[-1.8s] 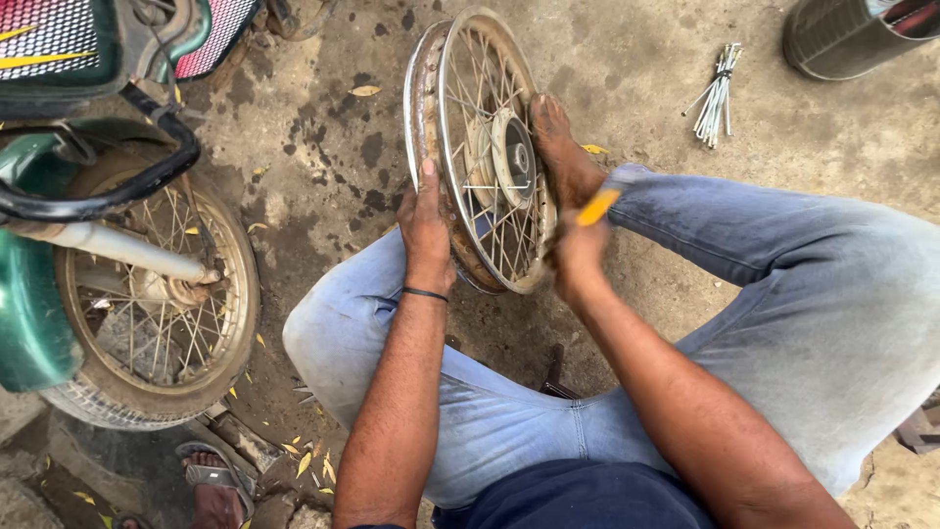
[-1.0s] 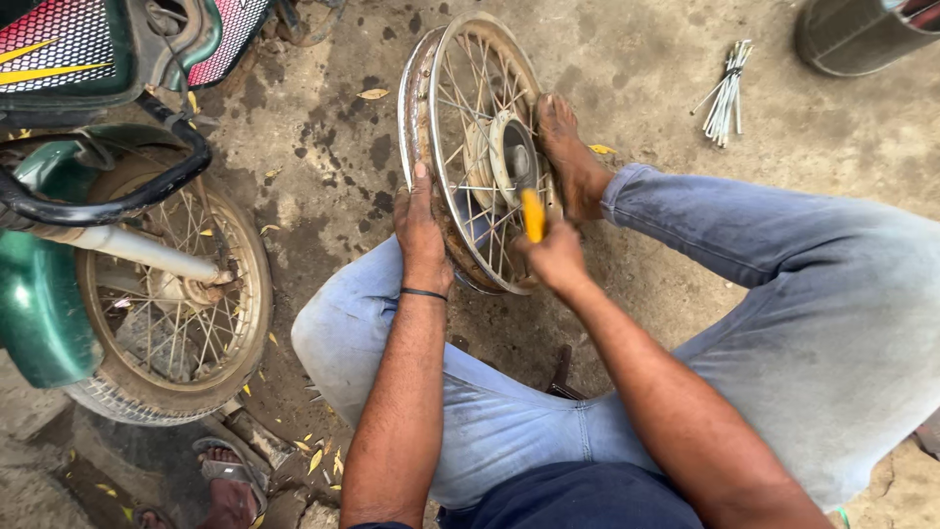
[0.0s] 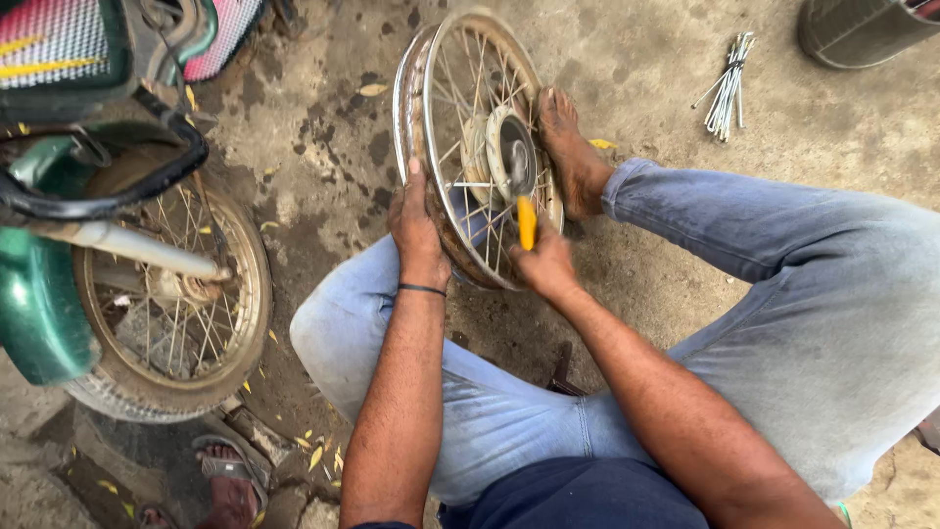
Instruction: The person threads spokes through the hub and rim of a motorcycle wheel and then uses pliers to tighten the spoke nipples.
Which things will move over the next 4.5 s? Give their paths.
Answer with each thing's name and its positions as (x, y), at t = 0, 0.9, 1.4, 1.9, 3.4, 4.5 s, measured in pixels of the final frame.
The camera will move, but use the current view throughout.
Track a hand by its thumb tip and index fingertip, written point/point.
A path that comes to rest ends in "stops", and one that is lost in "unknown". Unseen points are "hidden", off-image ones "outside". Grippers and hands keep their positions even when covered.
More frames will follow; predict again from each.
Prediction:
spoked motorcycle wheel rim with hub: (476, 150) (473, 152) (474, 151) (480, 154) (522, 141) (493, 166)
yellow-handled pliers: (526, 215) (527, 225) (551, 210) (559, 203) (583, 176) (559, 154)
left hand: (415, 164)/(429, 167) (416, 161)/(434, 163) (388, 182)/(414, 172) (413, 175)/(441, 169) (482, 161)/(493, 153) (494, 155)/(493, 154)
right hand: (518, 240)/(544, 210) (526, 261)/(538, 227) (535, 247)/(543, 228) (537, 242)/(543, 229) (546, 212)/(562, 195) (566, 193)/(574, 167)

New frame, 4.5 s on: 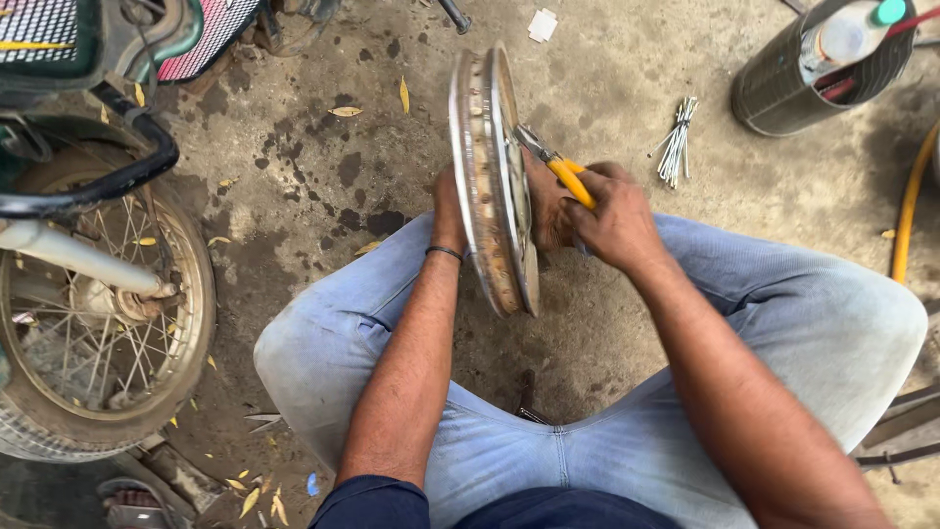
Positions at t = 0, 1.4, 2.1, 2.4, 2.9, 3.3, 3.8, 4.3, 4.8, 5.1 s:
spoked motorcycle wheel rim with hub: (492, 179) (504, 162) (511, 163) (513, 169) (514, 162) (519, 182) (519, 183) (522, 169) stops
yellow-handled pliers: (561, 169) (578, 115) (559, 116) (560, 115) (567, 106) (564, 122) (569, 129) (615, 96) (668, 144) (668, 144)
left hand: (495, 168)/(492, 168) (519, 159)/(511, 163) (520, 158)/(515, 155) (524, 160)/(514, 168) (515, 163)/(512, 165) (522, 165)/(518, 162) (526, 156)/(521, 155) (498, 151)/(504, 145) (499, 135)/(514, 131) (516, 138)/(526, 126)
right hand: (568, 205)/(574, 182) (600, 132)/(585, 99) (581, 113)/(591, 84) (587, 117)/(593, 92) (584, 120)/(598, 98) (582, 129)/(593, 113) (574, 142)/(597, 119) (639, 106)/(634, 89) (524, 146)/(552, 113) (534, 116)/(530, 128)

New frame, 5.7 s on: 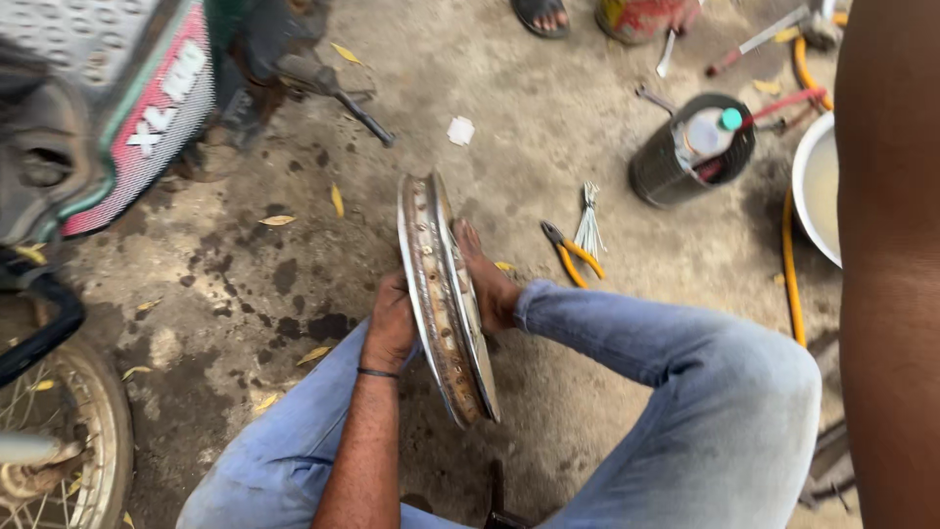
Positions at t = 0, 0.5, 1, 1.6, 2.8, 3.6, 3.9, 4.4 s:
spoked motorcycle wheel rim with hub: (448, 300) (447, 286) (449, 293) (449, 311) (475, 301) (462, 293) stops
small yellowish packet: hidden (737, 147) (712, 185) (670, 234) hidden hidden hidden hidden
left hand: (434, 282)/(447, 278) (419, 278)/(433, 272) (414, 279)/(441, 281) (381, 272)/(418, 275) (451, 280)/(458, 292) (434, 289)/(440, 284) (436, 292)/(440, 288) (450, 297)/(442, 300)
right hand: (446, 301)/(450, 225) (445, 271)/(478, 222) (467, 235)/(472, 249) (454, 304)/(444, 275) (510, 268)/(507, 266) (441, 301)/(442, 309) (439, 305)/(433, 309) (452, 299)/(449, 300)

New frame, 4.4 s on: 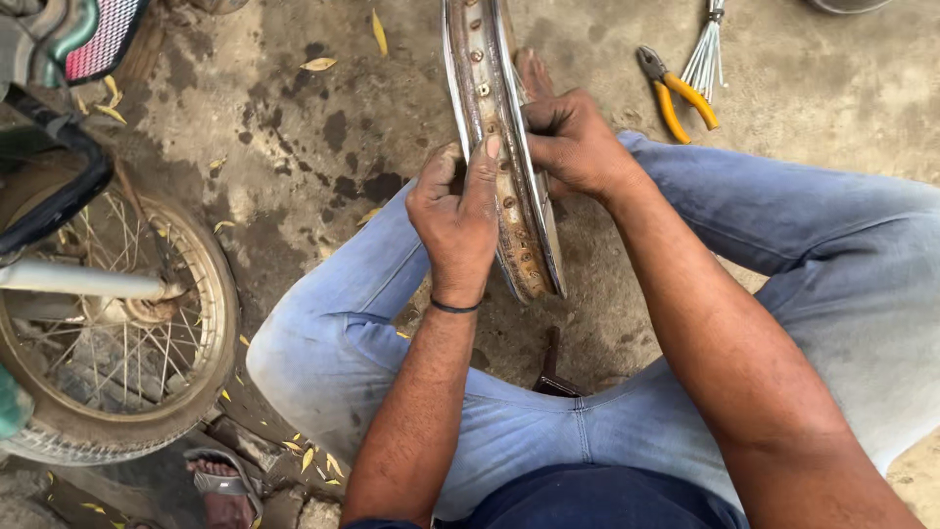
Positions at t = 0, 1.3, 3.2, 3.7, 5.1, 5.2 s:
spoked motorcycle wheel rim with hub: (502, 135) (545, 124) (508, 148) (506, 144) (489, 110) (490, 116)
left hand: (485, 145)/(477, 147) (448, 149)/(463, 166) (428, 142)/(457, 144) (419, 95)/(464, 90) (398, 117)/(438, 92) (441, 144)/(459, 128)
right hand: (497, 138)/(496, 138) (586, 26)/(600, 19) (575, 21)/outside (448, 142)/(457, 66) (552, 42)/(548, 34) (548, 45)/(539, 40)

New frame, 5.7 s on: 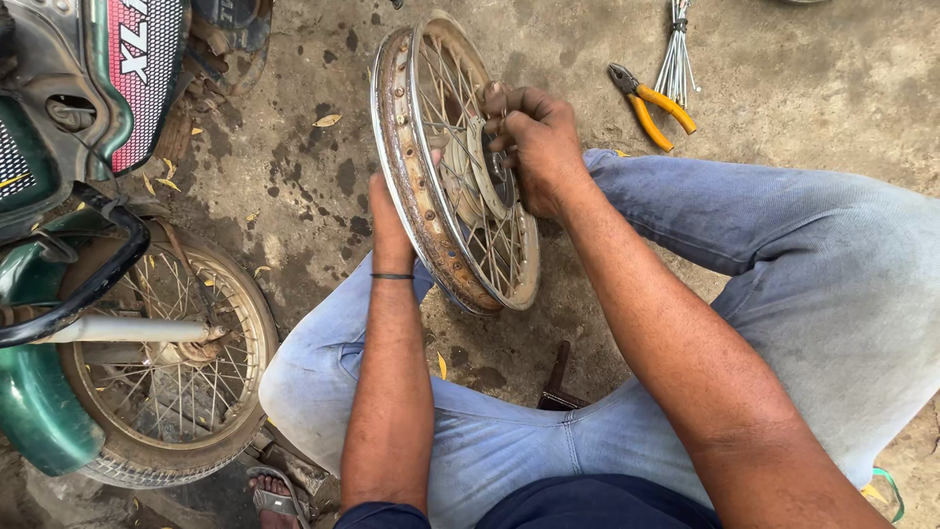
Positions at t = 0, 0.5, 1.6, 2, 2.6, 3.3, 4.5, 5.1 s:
left hand: (431, 164)/(432, 166) (426, 161)/(414, 139) (393, 159)/(421, 162) (456, 204)/(452, 196) (453, 209)/(445, 201) (456, 201)/(439, 196) (443, 208)/(446, 201) (453, 204)/(458, 197)
right hand: (506, 122)/(493, 107) (441, 152)/(433, 148) (460, 132)/(463, 135) (456, 183)/(460, 167) (503, 85)/(499, 84) (496, 106)/(497, 119) (504, 173)/(508, 58) (508, 54)/(510, 70)

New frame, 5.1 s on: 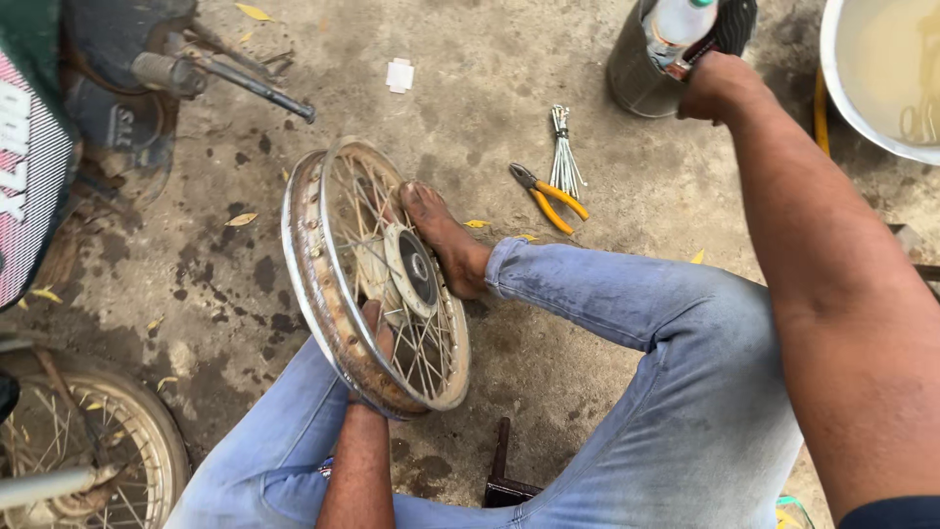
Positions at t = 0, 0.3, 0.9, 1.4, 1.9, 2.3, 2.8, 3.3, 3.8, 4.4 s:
spoked motorcycle wheel rim with hub: (376, 276) (379, 280) (381, 273) (399, 300) (390, 317) (394, 308) (384, 296) (376, 288) (388, 310) (394, 312)
small yellowish packet: hidden (695, 89) outside hidden hidden hidden hidden hidden hidden hidden
left hand: (377, 310)/(383, 301) (375, 314)/(382, 305) (380, 300)/(383, 287) (381, 300)/(368, 281) (380, 348)/(376, 326) (384, 342)/(390, 326) (374, 350)/(375, 325) (375, 342)/(379, 324) (349, 325)/(356, 310) (341, 296)/(346, 292)
right hand: (410, 186)/(416, 187) (408, 196)/(423, 196) (402, 271)/(395, 180) (386, 262)/(422, 205) (389, 243)/(385, 281) (397, 238)/(393, 281) (408, 227)/(413, 227) (463, 440)/(488, 386) (392, 420)/(424, 388) (426, 300)/(438, 284)

